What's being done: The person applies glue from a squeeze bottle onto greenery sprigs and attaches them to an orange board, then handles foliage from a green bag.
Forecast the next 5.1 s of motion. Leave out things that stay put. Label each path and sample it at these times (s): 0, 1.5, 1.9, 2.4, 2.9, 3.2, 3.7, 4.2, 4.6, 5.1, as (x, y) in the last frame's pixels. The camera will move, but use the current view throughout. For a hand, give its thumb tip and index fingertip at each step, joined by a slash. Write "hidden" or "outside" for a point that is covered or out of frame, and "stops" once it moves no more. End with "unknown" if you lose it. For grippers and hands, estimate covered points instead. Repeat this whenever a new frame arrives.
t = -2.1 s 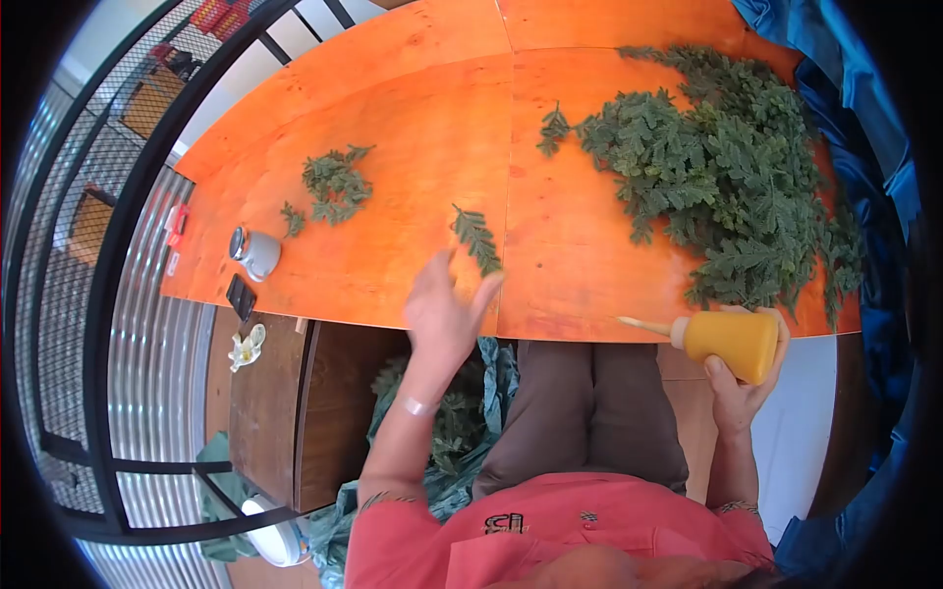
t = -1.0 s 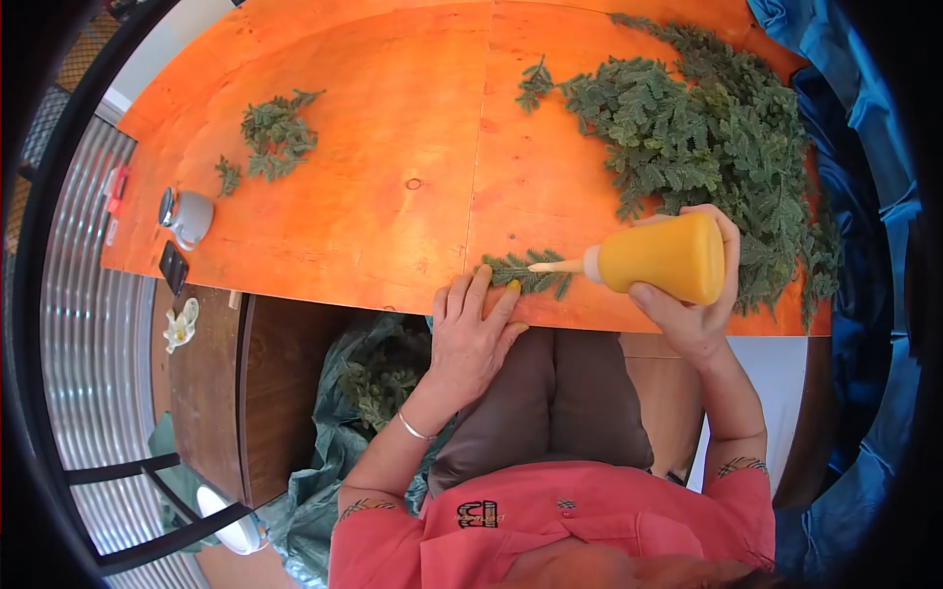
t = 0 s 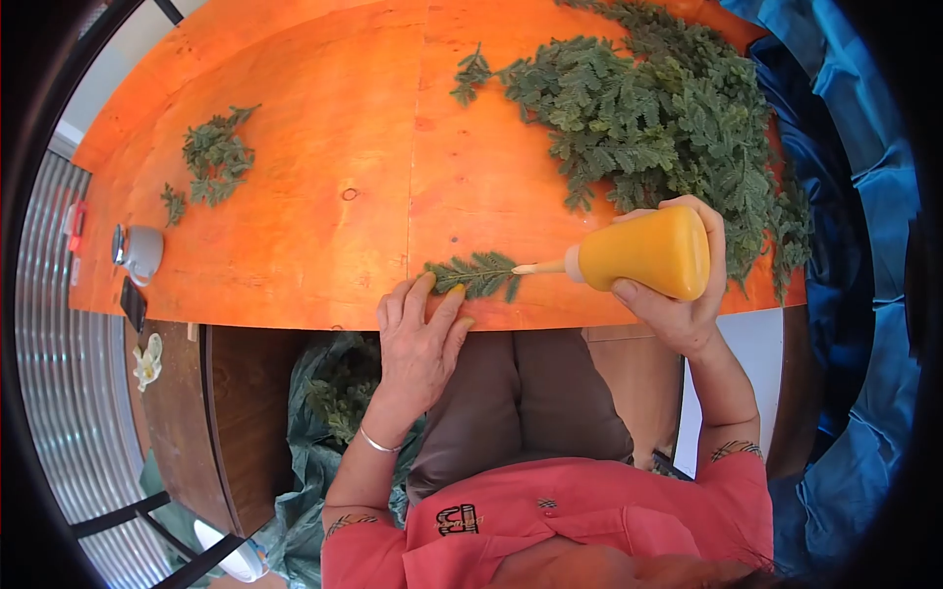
yellow glue squeeze bottle: (641, 253) (528, 201) (480, 209) stops
green woven bag: (336, 412) (377, 397) (362, 414) (323, 446) (305, 544) outside outside outside outside (346, 585)
left hand: (465, 323)/(456, 293) (305, 353)/(304, 351) (290, 367)/(289, 365) (381, 513)/(359, 495) outside/(326, 581) unknown
right hand: (612, 289)/(662, 199) (552, 204)/(497, 193) (398, 377)/(336, 365) (309, 371)/(308, 357) (176, 470)/(173, 471) unknown

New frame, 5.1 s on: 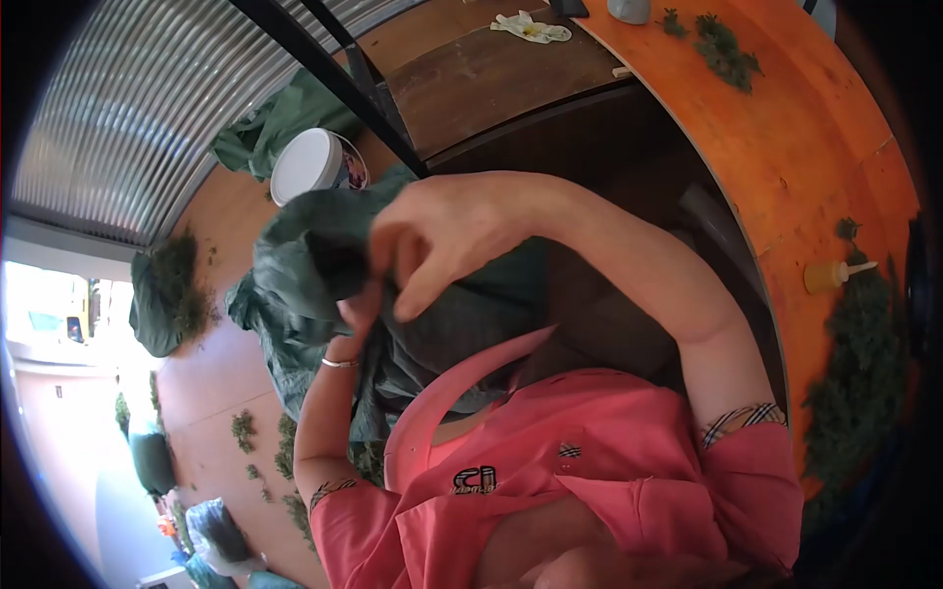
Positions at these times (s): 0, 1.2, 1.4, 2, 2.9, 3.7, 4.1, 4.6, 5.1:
green woven bag: (405, 302) (406, 258) (502, 236) (443, 259) (465, 251) (451, 249) (472, 246) (580, 219) (569, 247)
left hand: (375, 263)/(360, 249) (409, 268)/(394, 266) (553, 278)/(532, 260) (419, 363)/(414, 358) (447, 340)/(446, 337) (529, 364)/(532, 349) (556, 240)/(543, 199) (609, 201)/(606, 198) (604, 264)/(604, 253)
right hand: (417, 318)/(392, 268) (483, 138)/(483, 90) (528, 208)/(507, 162) (632, 132)/(635, 104) (567, 308)/(561, 302) (506, 275)/(477, 250) (618, 263)/(619, 240) (686, 277)/(681, 251) (688, 304)/(685, 305)

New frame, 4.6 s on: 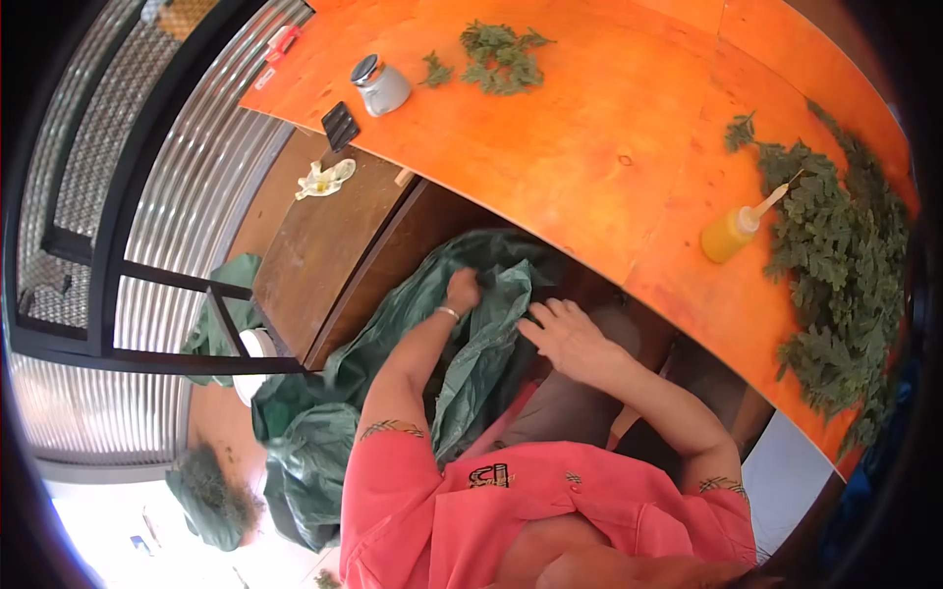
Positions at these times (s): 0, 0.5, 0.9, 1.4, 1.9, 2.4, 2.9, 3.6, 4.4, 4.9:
green woven bag: (442, 339) (464, 349) (494, 338) (499, 323) (501, 349) (499, 324) (492, 325) (462, 335) (487, 335) (472, 352)
left hand: (480, 284)/(478, 281) (521, 329)/(518, 315) (514, 246)/(514, 238) (524, 232)/(528, 215) (476, 303)/(484, 297) (503, 197)/(509, 184) (519, 304)/(512, 293) (455, 392)/(457, 361) (457, 217)/(451, 206) (471, 449)/(477, 431)
right hand: (546, 352)/(529, 329) (590, 347)/(591, 347) (576, 344)/(564, 324) (580, 344)/(565, 317) (587, 344)/(593, 344) (552, 355)/(525, 316) (534, 375)/(532, 373) (527, 387)/(526, 390) (561, 402)/(529, 378) (536, 421)/(520, 401)

